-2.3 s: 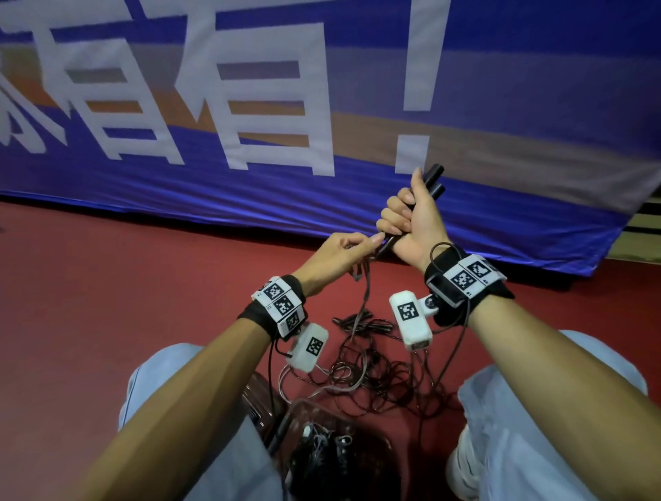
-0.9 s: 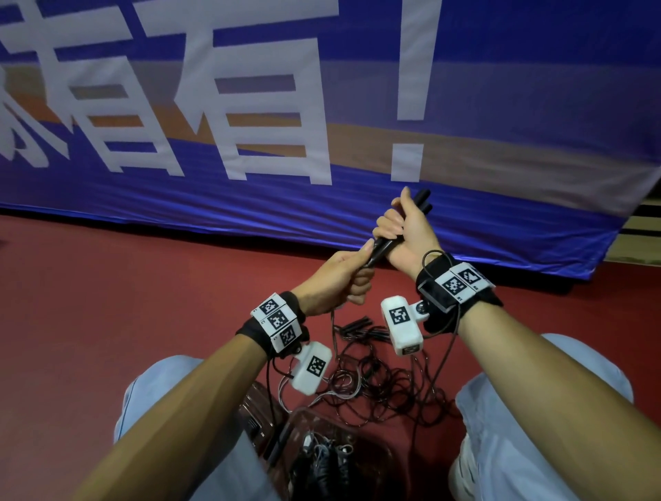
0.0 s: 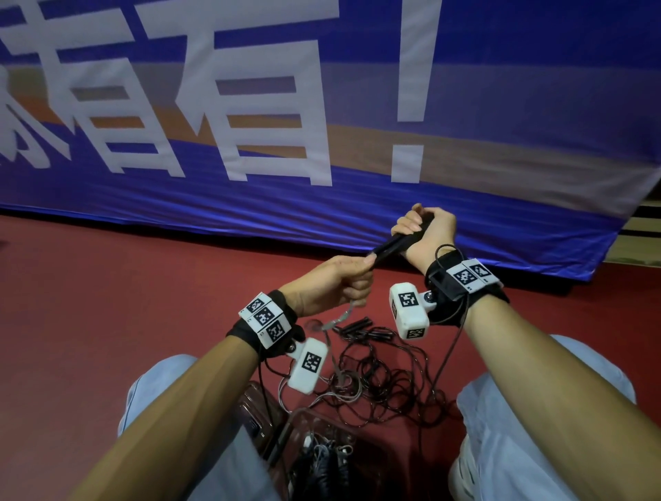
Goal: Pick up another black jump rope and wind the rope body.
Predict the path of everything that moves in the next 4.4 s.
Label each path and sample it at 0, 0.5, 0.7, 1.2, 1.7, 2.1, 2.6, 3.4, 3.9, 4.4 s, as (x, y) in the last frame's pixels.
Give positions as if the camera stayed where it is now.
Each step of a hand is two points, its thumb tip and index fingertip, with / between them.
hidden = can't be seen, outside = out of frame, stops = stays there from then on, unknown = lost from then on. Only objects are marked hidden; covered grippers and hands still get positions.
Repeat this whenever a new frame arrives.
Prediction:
gray jump rope with black handles: (401, 240) (352, 245) (354, 252) (360, 223) (368, 224) (342, 260) (341, 274) (307, 250) (327, 292) (325, 225)
left hand: (375, 257)/(352, 272) (312, 214)/(298, 244) (314, 219)/(300, 249) (306, 210)/(302, 241) (356, 269)/(352, 268) (337, 243)/(322, 246) (340, 258)/(322, 267) (296, 254)/(288, 257) (313, 289)/(309, 295) (320, 233)/(321, 248)
right hand: (415, 217)/(416, 211) (339, 242)/(371, 263) (343, 257)/(362, 264) (341, 218)/(347, 243) (351, 222)/(358, 245) (330, 270)/(353, 285) (333, 290)/(363, 298) (367, 223)/(334, 261) (345, 264)/(365, 264) (349, 233)/(345, 251)

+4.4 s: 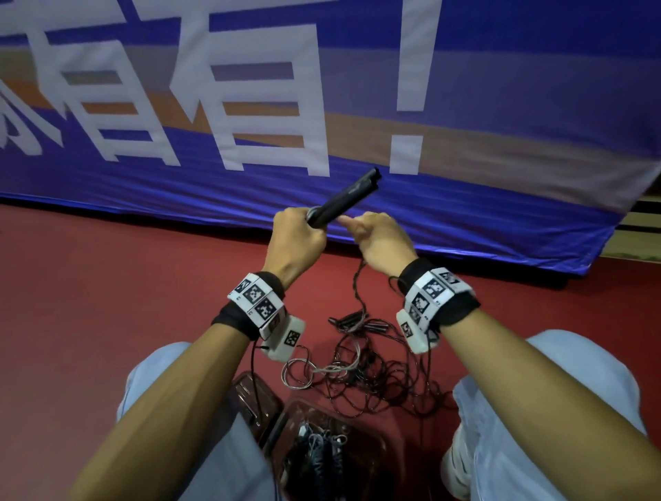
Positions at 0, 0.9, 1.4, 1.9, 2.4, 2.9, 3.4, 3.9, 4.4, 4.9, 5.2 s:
gray jump rope with black handles: (321, 215) (335, 286) (343, 283) (329, 256) (313, 252) (333, 283) (325, 283) (325, 266) (321, 232) (327, 247) (330, 264)
left hand: (316, 223)/(317, 238) (331, 284)/(320, 279) (335, 287)/(321, 287) (328, 266)/(328, 276) (310, 264)/(304, 272) (333, 284)/(321, 289) (324, 279)/(308, 275) (321, 264)/(307, 263) (318, 239)/(306, 248) (324, 259)/(311, 260) (329, 266)/(315, 271)
right hand: (346, 224)/(342, 242) (331, 267)/(354, 273) (343, 262)/(380, 273) (335, 259)/(333, 278) (326, 287)/(328, 301) (330, 279)/(352, 273) (322, 279)/(363, 286) (328, 246)/(334, 286) (327, 236)/(333, 255) (327, 265)/(336, 283) (330, 269)/(345, 280)

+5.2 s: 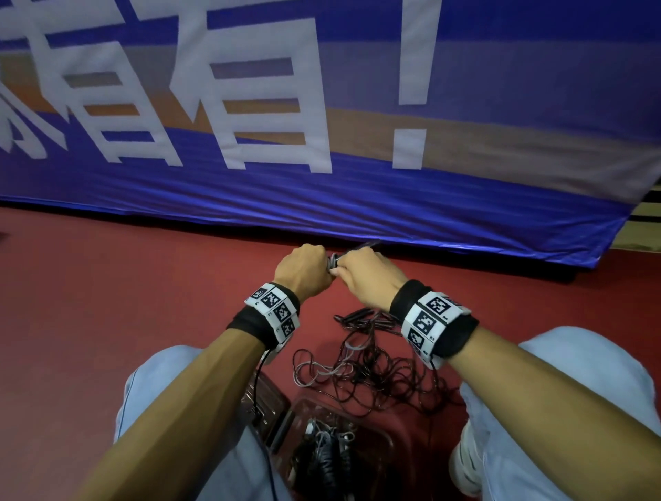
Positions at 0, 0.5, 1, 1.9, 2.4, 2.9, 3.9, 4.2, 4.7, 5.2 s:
gray jump rope with black handles: (334, 262) (330, 267) (325, 262) (340, 276) (333, 254) (321, 233) (331, 273) (330, 267) (339, 279) (340, 268)
left hand: (333, 264)/(319, 269) (340, 281)/(312, 275) (332, 275)/(304, 269) (347, 277)/(323, 265) (341, 260)/(315, 251) (332, 243)/(308, 253) (345, 294)/(309, 281) (332, 284)/(308, 272) (338, 280)/(320, 271) (336, 271)/(329, 273)
right hand: (333, 268)/(349, 279) (325, 268)/(348, 266) (320, 268)/(357, 245) (340, 269)/(353, 298) (342, 232)/(350, 272) (332, 231)/(340, 265) (330, 275)/(368, 263) (330, 270)/(355, 267) (334, 292)/(371, 287) (336, 244)/(362, 286)

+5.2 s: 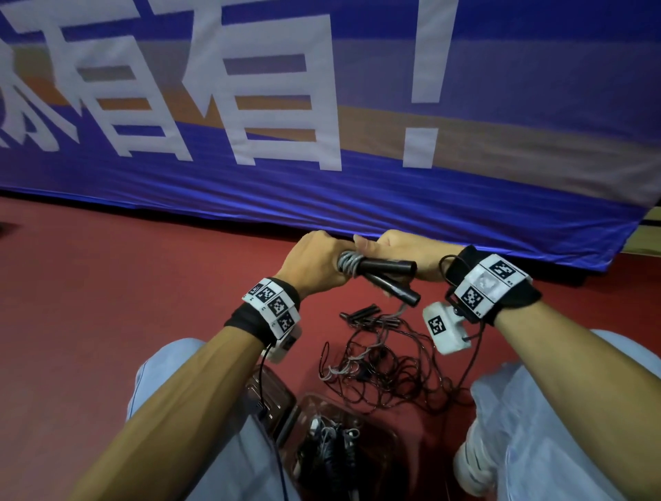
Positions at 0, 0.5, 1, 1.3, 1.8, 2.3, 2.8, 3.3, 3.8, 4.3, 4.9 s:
gray jump rope with black handles: (353, 264) (336, 236) (340, 238) (347, 254) (342, 269) (348, 278) (350, 259) (335, 228) (338, 245) (341, 275) (339, 276)
left hand: (349, 267)/(342, 269) (333, 245)/(324, 252) (338, 250)/(324, 251) (331, 265)/(330, 263) (327, 264)/(322, 258) (333, 272)/(330, 269) (342, 258)/(338, 259) (334, 240)/(323, 248) (328, 258)/(322, 257) (322, 271)/(317, 270) (340, 252)/(324, 259)
right hand: (353, 240)/(376, 283) (348, 232)/(356, 255) (351, 252)/(343, 267) (364, 266)/(364, 266) (336, 284)/(355, 258) (339, 295)/(357, 293) (344, 237)/(372, 276) (352, 216)/(342, 246) (352, 259)/(350, 277) (342, 284)/(369, 270) (337, 285)/(348, 302)

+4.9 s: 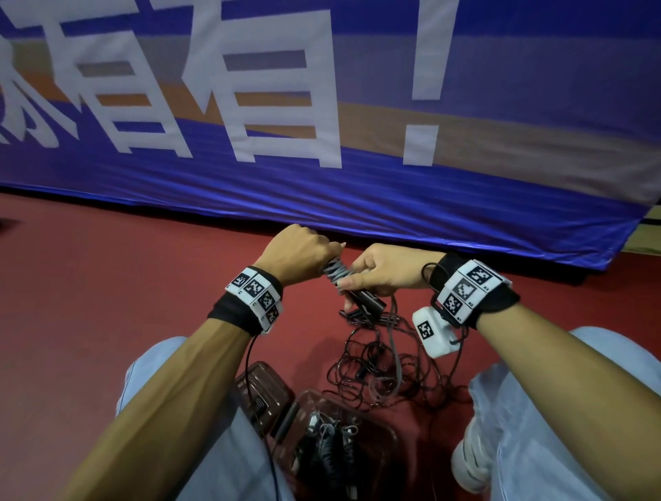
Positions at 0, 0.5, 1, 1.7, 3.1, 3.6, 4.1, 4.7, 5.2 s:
gray jump rope with black handles: (338, 273) (333, 250) (332, 229) (334, 278) (331, 221) (334, 264) (337, 275) (345, 279) (334, 247)
left hand: (339, 250)/(323, 256) (335, 224)/(322, 244) (326, 243)/(316, 248) (320, 276)/(312, 272) (321, 236)/(314, 243) (313, 273)/(308, 267) (315, 272)/(311, 269) (344, 257)/(332, 259) (334, 220)/(319, 243)
right hand: (336, 282)/(347, 299) (346, 228)/(341, 273) (345, 234)/(338, 247) (340, 282)/(365, 270) (346, 220)/(338, 245) (350, 256)/(355, 275) (351, 277)/(384, 265) (351, 300)/(356, 306) (355, 233)/(345, 274)

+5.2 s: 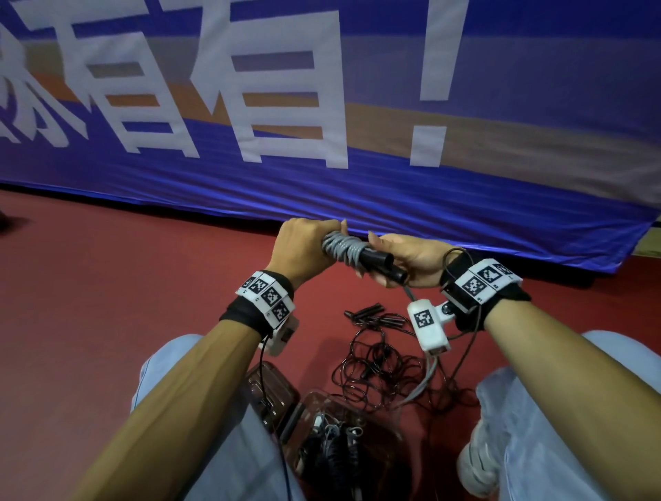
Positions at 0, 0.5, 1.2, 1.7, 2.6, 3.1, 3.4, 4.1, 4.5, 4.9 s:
gray jump rope with black handles: (343, 248) (339, 222) (348, 280) (344, 289) (346, 287) (342, 258) (351, 227) (348, 247) (349, 279) (382, 302)
left hand: (342, 221)/(327, 243) (329, 240)/(321, 248) (323, 285)/(321, 280) (324, 275)/(318, 275) (334, 275)/(329, 274) (335, 262)/(326, 269) (350, 246)/(345, 262) (329, 263)/(325, 262) (330, 280)/(327, 275) (360, 282)/(349, 283)
right hand: (365, 233)/(354, 274) (366, 216)/(352, 240) (367, 283)/(385, 269) (351, 309)/(374, 304) (341, 307)/(359, 312) (361, 228)/(358, 281) (381, 195)/(366, 256) (356, 252)/(370, 266) (348, 287)/(385, 265) (347, 287)/(389, 279)

